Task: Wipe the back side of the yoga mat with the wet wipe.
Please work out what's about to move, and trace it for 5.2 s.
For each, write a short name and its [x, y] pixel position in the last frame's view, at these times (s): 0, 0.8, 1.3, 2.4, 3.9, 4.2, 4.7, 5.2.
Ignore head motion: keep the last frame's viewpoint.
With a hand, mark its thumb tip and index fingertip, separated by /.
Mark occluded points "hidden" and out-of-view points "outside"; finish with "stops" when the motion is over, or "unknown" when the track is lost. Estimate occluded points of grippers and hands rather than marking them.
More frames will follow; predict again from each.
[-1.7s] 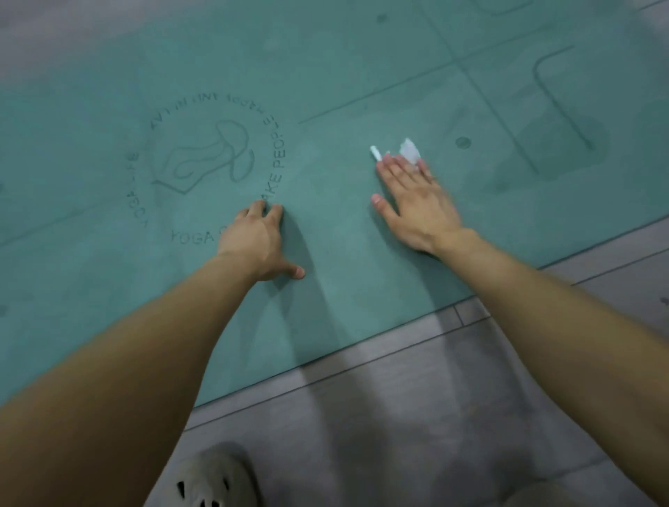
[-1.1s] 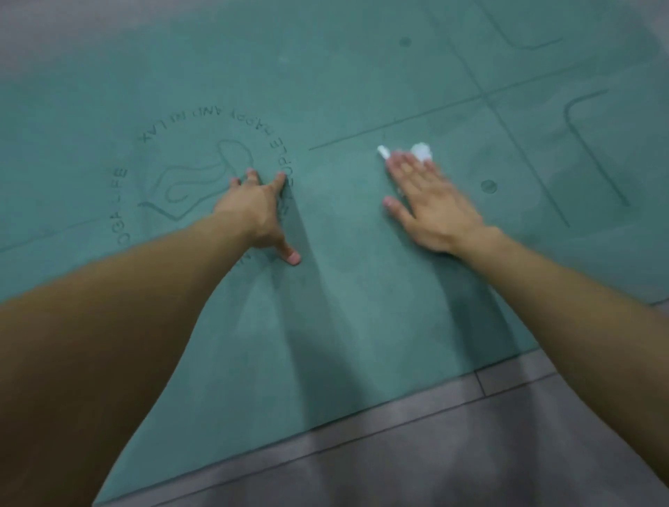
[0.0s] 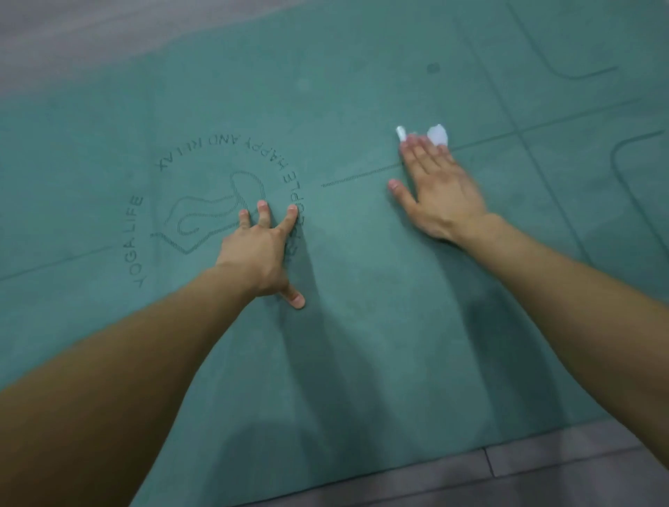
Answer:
white wet wipe: [429, 138] [454, 137] [369, 224] [466, 172] [437, 290] [413, 302] [485, 235] [435, 262]
left hand: [311, 308]/[294, 197] [356, 290]/[326, 252] [351, 289]/[322, 252] [376, 358]/[342, 250] stops
right hand: [389, 182]/[408, 139] [416, 180]/[432, 140] [369, 282]/[352, 233] [426, 222]/[447, 173] [443, 301]/[442, 265] [404, 329]/[415, 273] [469, 256]/[495, 211] [430, 306]/[439, 254]

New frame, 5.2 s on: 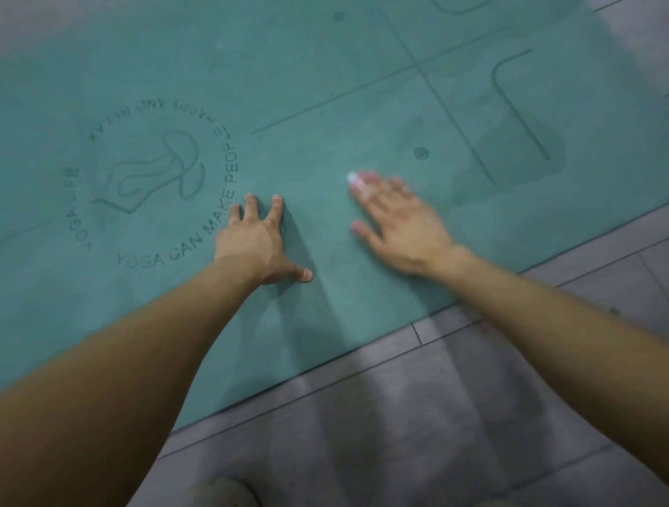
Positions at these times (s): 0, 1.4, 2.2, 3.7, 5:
white wet wipe: [355, 181] [477, 168] [544, 210] [392, 207] [353, 146]
left hand: [319, 276]/[279, 189] [310, 271]/[295, 228] [344, 280]/[327, 243] [393, 269]/[370, 178] [362, 197]/[334, 107]
right hand: [356, 219]/[361, 176] [453, 204]/[481, 166] [520, 251]/[548, 210] [401, 257]/[400, 204] [376, 179]/[358, 139]

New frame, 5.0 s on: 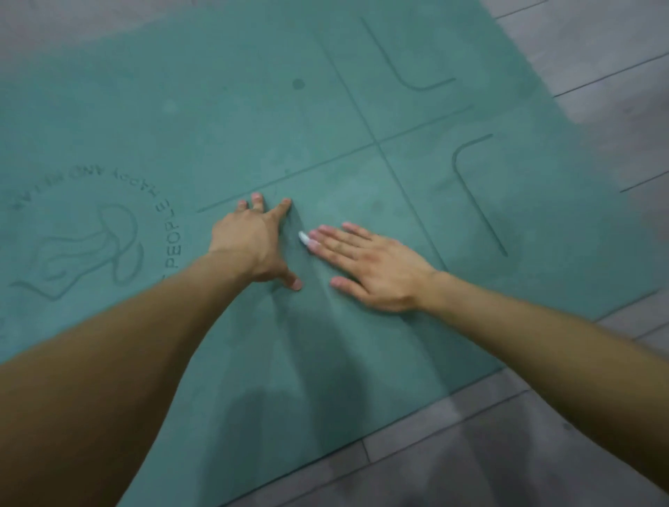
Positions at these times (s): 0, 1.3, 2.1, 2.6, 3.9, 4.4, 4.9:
white wet wipe: [305, 238] [403, 111] [382, 185] [396, 194] [425, 213] [437, 212] [431, 209]
left hand: [314, 294]/[289, 188] [305, 287]/[278, 184] [305, 286]/[278, 185] [305, 289]/[276, 185] [403, 201]/[396, 192] [426, 218]/[421, 207] [412, 210]/[396, 202]
right hand: [328, 276]/[312, 229] [397, 147]/[410, 112] [384, 206]/[381, 165] [432, 194]/[422, 195] [427, 220]/[438, 218] [447, 223]/[459, 215] [459, 225]/[471, 222]

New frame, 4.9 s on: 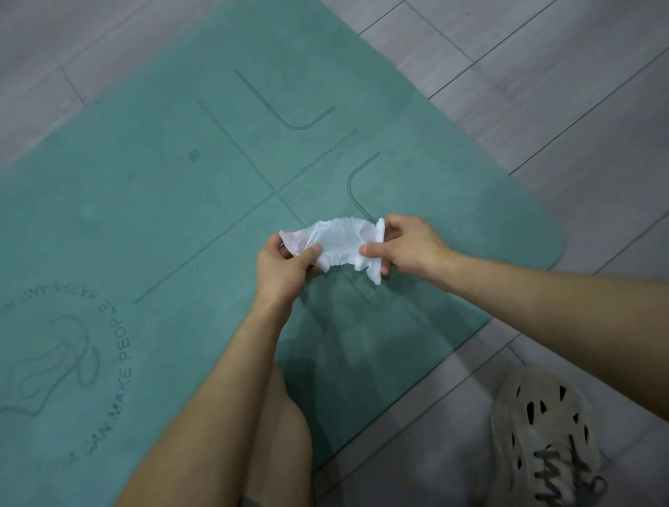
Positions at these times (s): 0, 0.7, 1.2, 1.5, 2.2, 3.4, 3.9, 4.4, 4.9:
white wet wipe: [337, 243] [334, 240] [358, 240] [350, 241] [356, 243] [360, 250] [372, 238] [352, 237] [344, 244]
left hand: [320, 249]/[307, 242] [292, 243]/[292, 244] [345, 252]/[348, 244] [337, 243]/[337, 245] [318, 243]/[315, 233] [338, 250]/[331, 257] [301, 249]/[289, 254] [333, 250]/[337, 248] [327, 253]/[310, 253]
right hand: [363, 252]/[375, 245] [384, 239]/[390, 237] [365, 233]/[377, 241] [367, 241]/[382, 241] [371, 242]/[372, 240] [373, 246]/[374, 245] [395, 237]/[385, 228] [384, 238]/[366, 231] [364, 243]/[360, 238]

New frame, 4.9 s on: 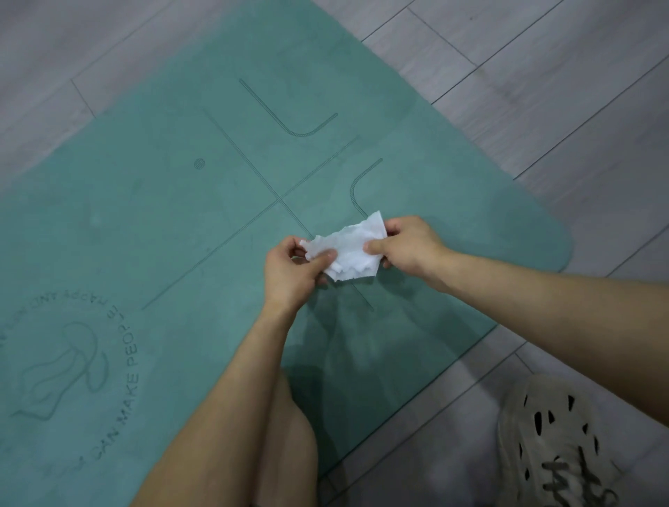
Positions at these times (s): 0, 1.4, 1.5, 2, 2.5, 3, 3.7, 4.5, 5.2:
white wet wipe: [347, 250] [329, 216] [329, 216] [324, 216] [321, 229] [286, 217] [320, 143] [363, 120] [299, 238]
left hand: [331, 259]/[314, 259] [314, 307]/[257, 224] stops
right hand: [367, 249]/[363, 244] [318, 259]/[324, 210] [323, 258]/[326, 210] [332, 209]/[328, 177] [335, 229]/[326, 217] [303, 226]/[295, 224] [336, 150]/[334, 153] [375, 130]/[373, 133] [330, 237]/[304, 237]

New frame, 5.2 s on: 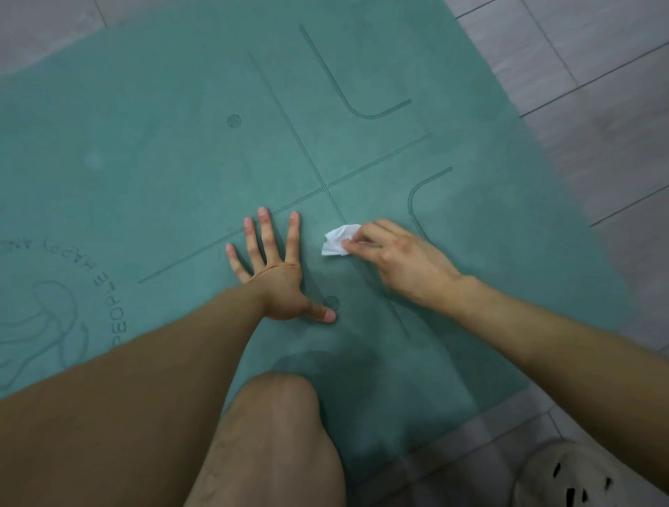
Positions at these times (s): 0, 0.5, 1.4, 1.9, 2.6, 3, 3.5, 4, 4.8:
white wet wipe: [341, 240] [350, 191] [316, 256] [417, 127] [376, 175] [388, 147] [379, 148] [451, 134] [487, 140]
left hand: [344, 323]/[294, 214] [343, 322]/[294, 213] [344, 324]/[296, 213] [345, 322]/[292, 211] [403, 233]/[333, 147] [426, 227]/[354, 135] [428, 229]/[357, 138] stops
right hand: [378, 248]/[346, 240] [359, 199]/[362, 195] [340, 266]/[316, 258] [423, 131]/[436, 132] [396, 190]/[390, 186] [409, 153]/[400, 154] [396, 155]/[386, 159] [470, 140]/[455, 139] [506, 145]/[492, 147]

